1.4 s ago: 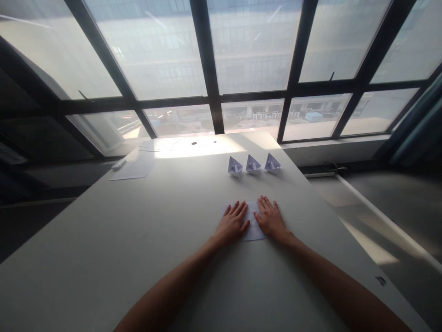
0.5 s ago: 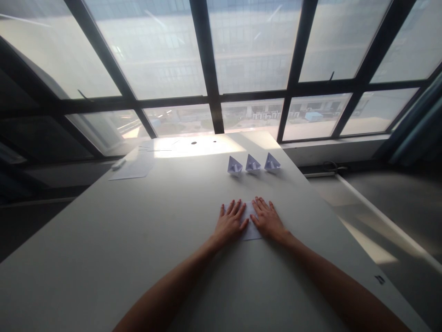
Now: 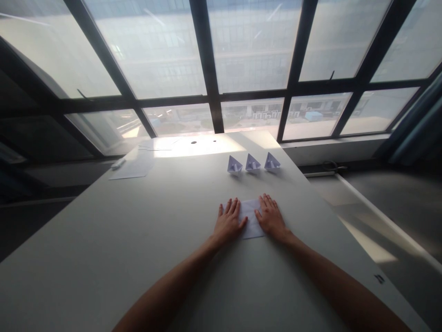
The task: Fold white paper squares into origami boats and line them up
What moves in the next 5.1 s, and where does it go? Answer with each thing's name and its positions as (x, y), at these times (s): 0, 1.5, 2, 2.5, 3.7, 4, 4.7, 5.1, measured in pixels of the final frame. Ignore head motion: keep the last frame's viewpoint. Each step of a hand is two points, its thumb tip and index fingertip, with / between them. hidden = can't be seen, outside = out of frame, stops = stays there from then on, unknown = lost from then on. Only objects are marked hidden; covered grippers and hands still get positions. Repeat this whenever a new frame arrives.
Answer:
white folded paper sheet: (249, 219) (249, 217) (236, 220) (242, 221) (247, 225) stops
left hand: (246, 218)/(240, 202) (234, 203)/(238, 199) (220, 201)/(222, 190) (241, 216)/(243, 204) (245, 217)/(247, 204) stops
right hand: (257, 210)/(260, 197) (267, 197)/(256, 197) (243, 226)/(238, 212) (246, 224)/(240, 212) (254, 231)/(251, 216) (250, 249)/(253, 231) (252, 231)/(249, 216) (250, 211)/(248, 200)

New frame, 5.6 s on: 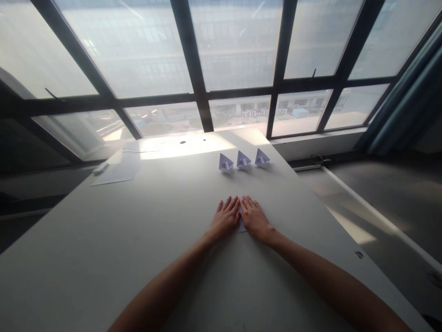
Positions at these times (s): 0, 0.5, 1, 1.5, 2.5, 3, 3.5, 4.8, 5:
left hand: (239, 213)/(241, 200) (238, 213)/(240, 200) (239, 213)/(241, 200) (239, 214)/(240, 199) (232, 209)/(228, 197) (231, 205)/(230, 192) (230, 200)/(235, 194) (236, 209)/(236, 197) (234, 208)/(236, 199)
right hand: (243, 212)/(240, 200) (243, 227)/(242, 214) (242, 208)/(239, 196) (240, 207)/(238, 196) (240, 208)/(238, 197) (240, 208)/(238, 197) (242, 208)/(238, 202) (246, 204)/(238, 200) (236, 214)/(232, 205)

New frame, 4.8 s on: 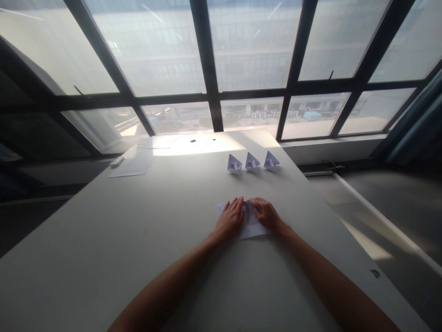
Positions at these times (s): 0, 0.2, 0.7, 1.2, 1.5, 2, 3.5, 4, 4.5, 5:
right hand: (254, 207)/(246, 202) (244, 216)/(240, 207) (244, 233)/(247, 214) (239, 221)/(242, 204) (256, 233)/(257, 213) (260, 218)/(259, 205) (246, 216)/(243, 203) stops

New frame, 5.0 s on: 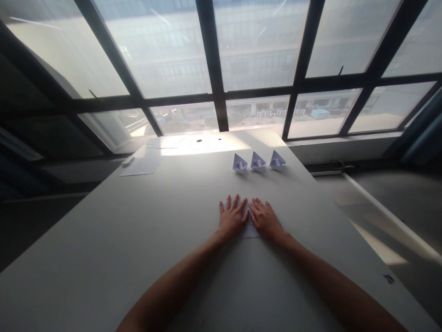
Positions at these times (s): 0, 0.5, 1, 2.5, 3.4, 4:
left hand: (248, 212)/(247, 199) (237, 204)/(234, 193) (252, 214)/(254, 199) (252, 219)/(256, 204) (253, 214)/(257, 212) (254, 217)/(256, 203)
right hand: (252, 215)/(248, 203) (258, 212)/(254, 201) stops

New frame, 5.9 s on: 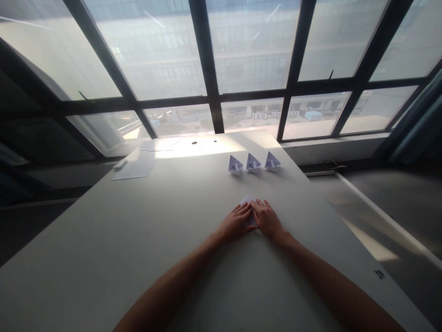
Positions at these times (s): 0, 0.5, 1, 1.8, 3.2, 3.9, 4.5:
white folded paper sheet: (252, 215) (250, 212) (249, 209) stops
left hand: (257, 229)/(257, 206) (255, 227)/(255, 208) (246, 211)/(247, 210) (252, 220)/(254, 204) (236, 208)/(241, 195) unknown
right hand: (255, 213)/(248, 203) (253, 213)/(250, 212) (254, 212)/(252, 213) (251, 214)/(247, 202) (262, 208)/(264, 195) (252, 216)/(248, 203) (251, 217)/(249, 203)

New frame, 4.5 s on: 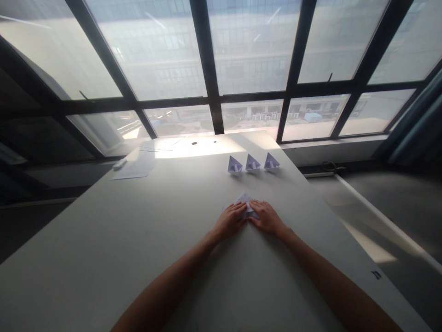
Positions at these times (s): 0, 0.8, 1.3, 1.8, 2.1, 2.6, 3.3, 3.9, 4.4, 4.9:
left hand: (248, 219)/(251, 205) (234, 213)/(243, 207) (247, 221)/(249, 205) (241, 214)/(230, 203) (236, 210)/(233, 200) (237, 212)/(239, 201) (241, 215)/(242, 209) (241, 214)/(243, 209) (221, 195)/(227, 197) (235, 203)/(233, 201)
right hand: (250, 217)/(247, 204) (259, 211)/(249, 206) (247, 218)/(245, 205) (255, 211)/(264, 199) (257, 208)/(260, 198) (257, 209)/(256, 198) (252, 212)/(259, 203) (253, 210)/(257, 206) (258, 205)/(261, 204) (259, 204)/(262, 203)

